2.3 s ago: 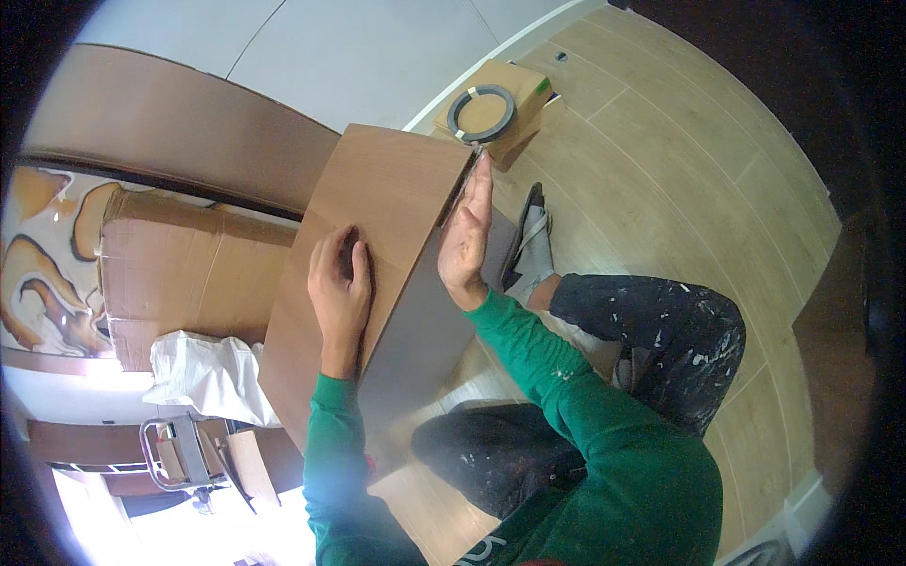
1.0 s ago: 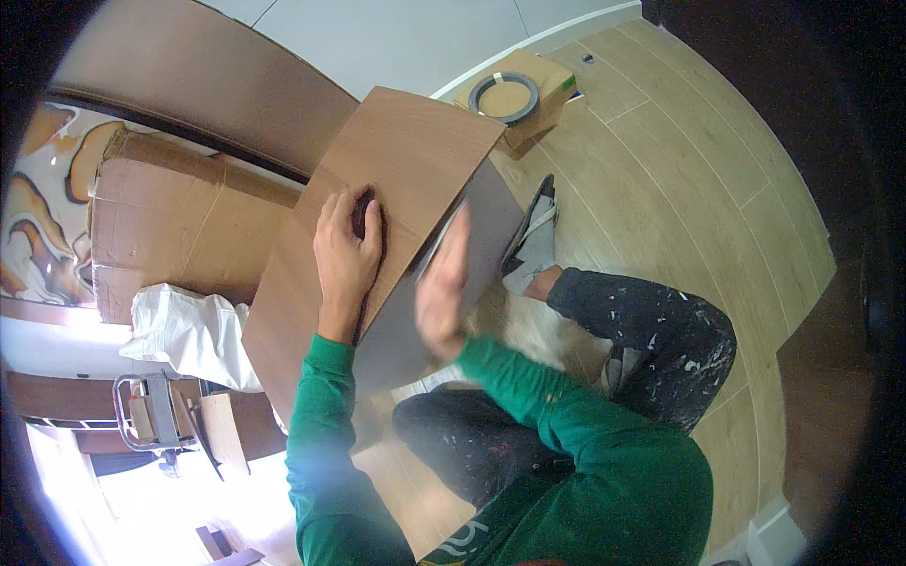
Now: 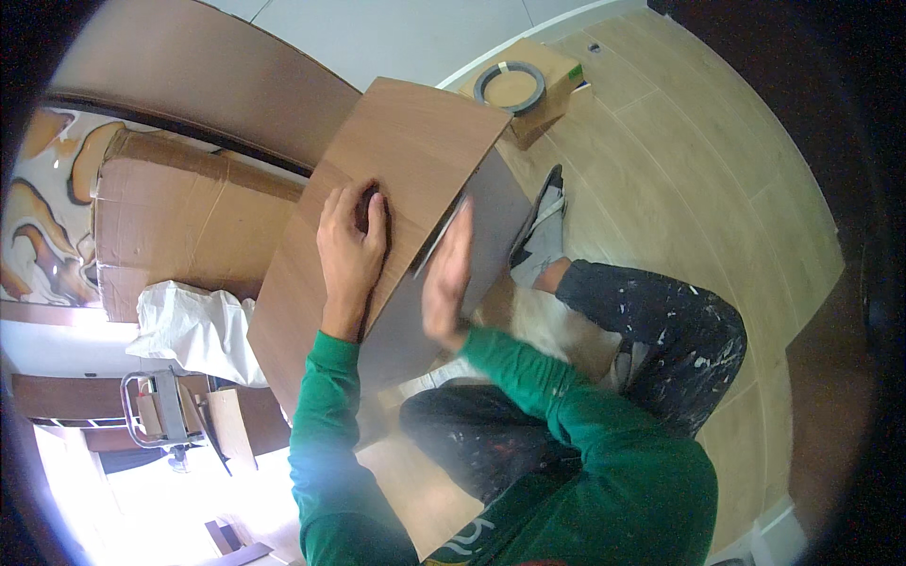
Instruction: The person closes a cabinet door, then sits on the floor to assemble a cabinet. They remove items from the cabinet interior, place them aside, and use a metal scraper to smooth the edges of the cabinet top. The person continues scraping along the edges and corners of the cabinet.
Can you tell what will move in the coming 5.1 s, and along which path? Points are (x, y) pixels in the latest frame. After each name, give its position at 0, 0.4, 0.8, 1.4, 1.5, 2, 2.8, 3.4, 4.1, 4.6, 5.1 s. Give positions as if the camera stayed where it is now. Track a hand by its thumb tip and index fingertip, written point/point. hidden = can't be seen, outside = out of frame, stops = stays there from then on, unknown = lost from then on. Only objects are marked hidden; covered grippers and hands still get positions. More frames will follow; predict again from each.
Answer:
flat metal scraper blade: (437, 239) (447, 230) (445, 228) (625, 298) (617, 295) (612, 292) (615, 293) stops
right hand: (442, 270)/(473, 192) (463, 248)/(483, 173) (434, 248)/(465, 200) (628, 310)/(624, 274) (624, 309)/(619, 274) (617, 308)/(614, 273) (622, 309)/(618, 273) (625, 305)/(622, 270) (630, 306)/(626, 270) (629, 304)/(626, 268) (623, 304)/(618, 268)

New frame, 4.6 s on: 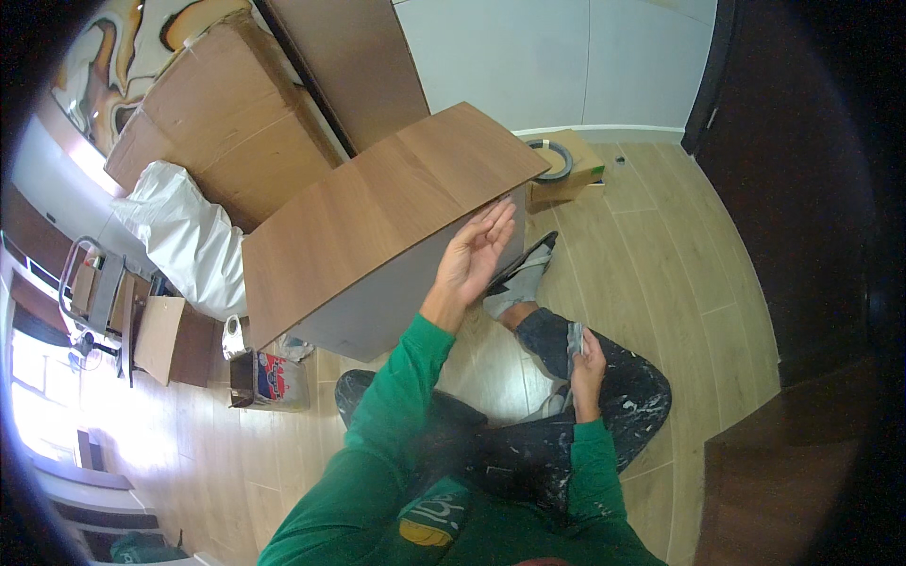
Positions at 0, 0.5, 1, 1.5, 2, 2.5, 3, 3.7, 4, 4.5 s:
flat metal scraper blade: (575, 342) (570, 345) (511, 236) (473, 242) (506, 222) (469, 251) (420, 285) (457, 259) (442, 273) (523, 220)
left hand: (488, 223)/(497, 203) (396, 271)/(408, 256) (301, 336)/(317, 316) (226, 303)/(216, 296) (276, 272)/(246, 263) (280, 272)/(250, 264) (280, 273)/(251, 263) (280, 275)/(251, 264) stops
right hand: (576, 356)/(582, 327) (571, 354)/(576, 325) (510, 240)/(507, 213) (480, 232)/(468, 216) (496, 216)/(483, 211) (470, 233)/(455, 232) (425, 266)/(409, 261) (443, 251)/(428, 241) (449, 254)/(431, 246) (510, 214)/(493, 200)

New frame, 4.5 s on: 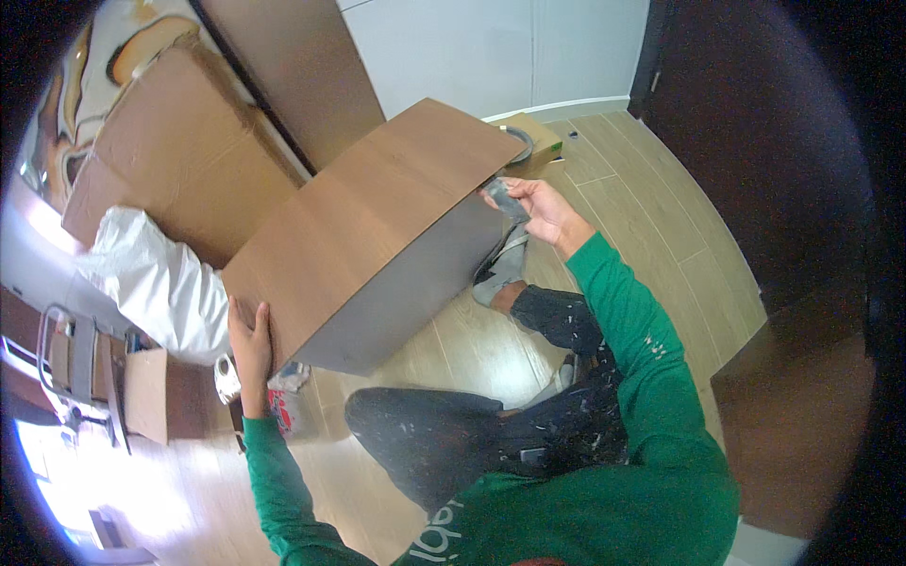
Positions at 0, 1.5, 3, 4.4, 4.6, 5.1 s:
flat metal scraper blade: (507, 202) (478, 226) (560, 284) stops
left hand: (261, 305)/(231, 297) (263, 306)/(233, 296) (328, 353)/(351, 338) (429, 224)/(453, 209) (415, 210)/(450, 207) (466, 194)/(469, 194)
right hand: (495, 199)/(474, 189) (484, 209)/(464, 205) (566, 281)/(553, 270) stops

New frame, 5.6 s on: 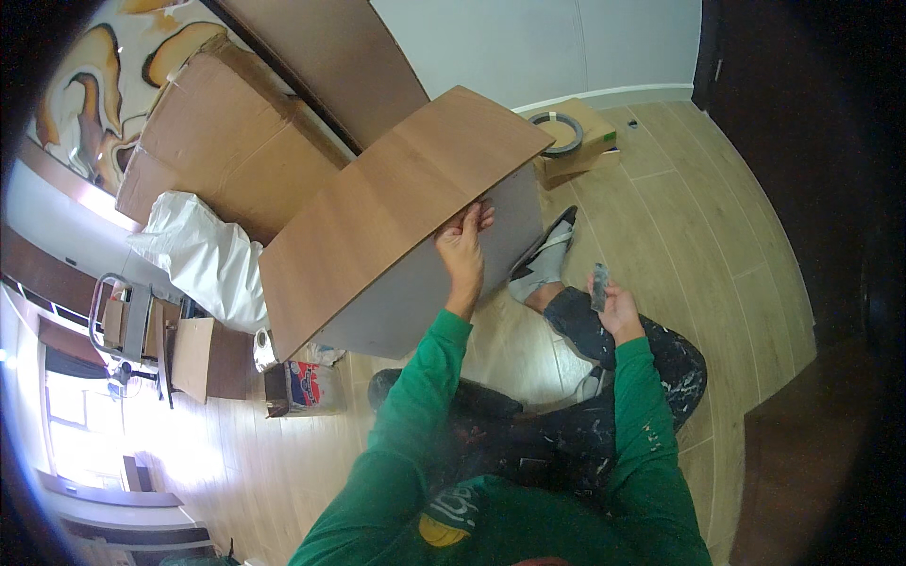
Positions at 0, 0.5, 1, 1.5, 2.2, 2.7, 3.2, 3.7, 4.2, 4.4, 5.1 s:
flat metal scraper blade: (599, 287) (600, 286) (599, 286) (584, 281) (461, 218) (446, 231) (454, 226) (476, 207) (553, 302) (580, 311) (581, 313)
left hand: (474, 207)/(479, 201) (456, 216)/(476, 197) (449, 229)/(467, 206) (385, 272)/(401, 249) (331, 254)/(319, 236) (330, 255)/(322, 239) (330, 255)/(323, 240) (330, 254)/(324, 239) (408, 283)/(408, 270) (469, 232)/(473, 231) (470, 204)/(478, 201)
right hand: (605, 288)/(597, 271) (607, 286)/(597, 269) (606, 286)/(597, 268) (590, 281)/(581, 260) (446, 234)/(467, 209) (435, 243)/(464, 213) (442, 235)/(469, 207) (450, 233)/(481, 202) (553, 319)/(553, 288) (583, 324)/(586, 298) (586, 321)/(589, 297)

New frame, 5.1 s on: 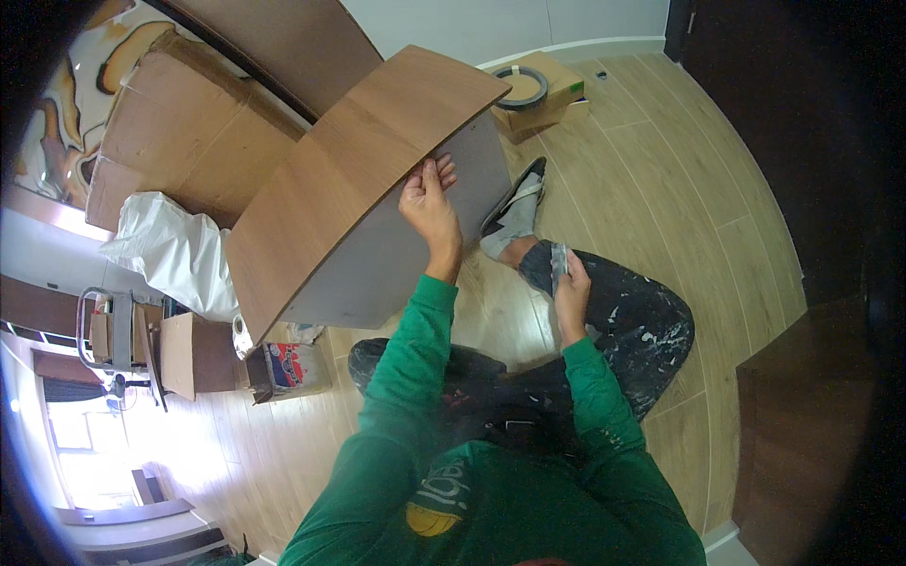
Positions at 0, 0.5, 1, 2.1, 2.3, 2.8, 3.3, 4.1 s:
flat metal scraper blade: (558, 266) (461, 254) (327, 163) stops
left hand: (428, 161)/(437, 157) (441, 242)/(439, 240) (296, 156)/(309, 162) stops
right hand: (564, 274)/(565, 249) (486, 251)/(482, 232) (443, 160)/(444, 153) (431, 171)/(433, 164) (428, 171)/(428, 164) (425, 170)/(425, 166) (427, 173)/(428, 168) (405, 205)/(426, 169)

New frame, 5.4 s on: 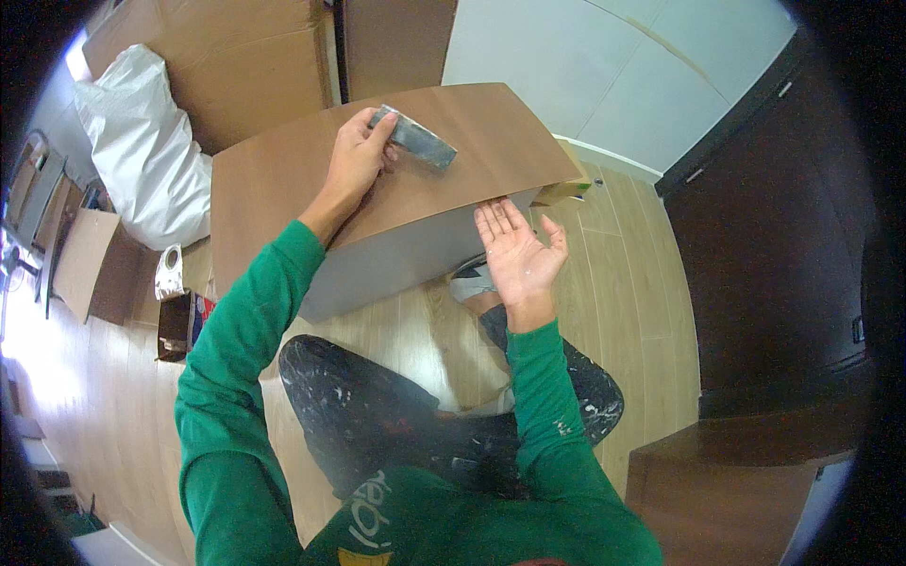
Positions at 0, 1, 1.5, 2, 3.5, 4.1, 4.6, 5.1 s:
flat metal scraper blade: (415, 137) (419, 137) (423, 138) (486, 177) (580, 186) (568, 186) (489, 201) (524, 192)
left hand: (394, 116)/(399, 125) (399, 114)/(403, 126) (402, 115)/(406, 125) (458, 153)/(466, 164) (395, 137)/(391, 126) stops
right hand: (549, 215)/(501, 194) (546, 192)/(485, 190) (622, 167)/(573, 179) (609, 201)/(555, 178) (594, 173)/(561, 186) (585, 172)/(554, 176) (513, 181)/(476, 189) (533, 175)/(499, 181)

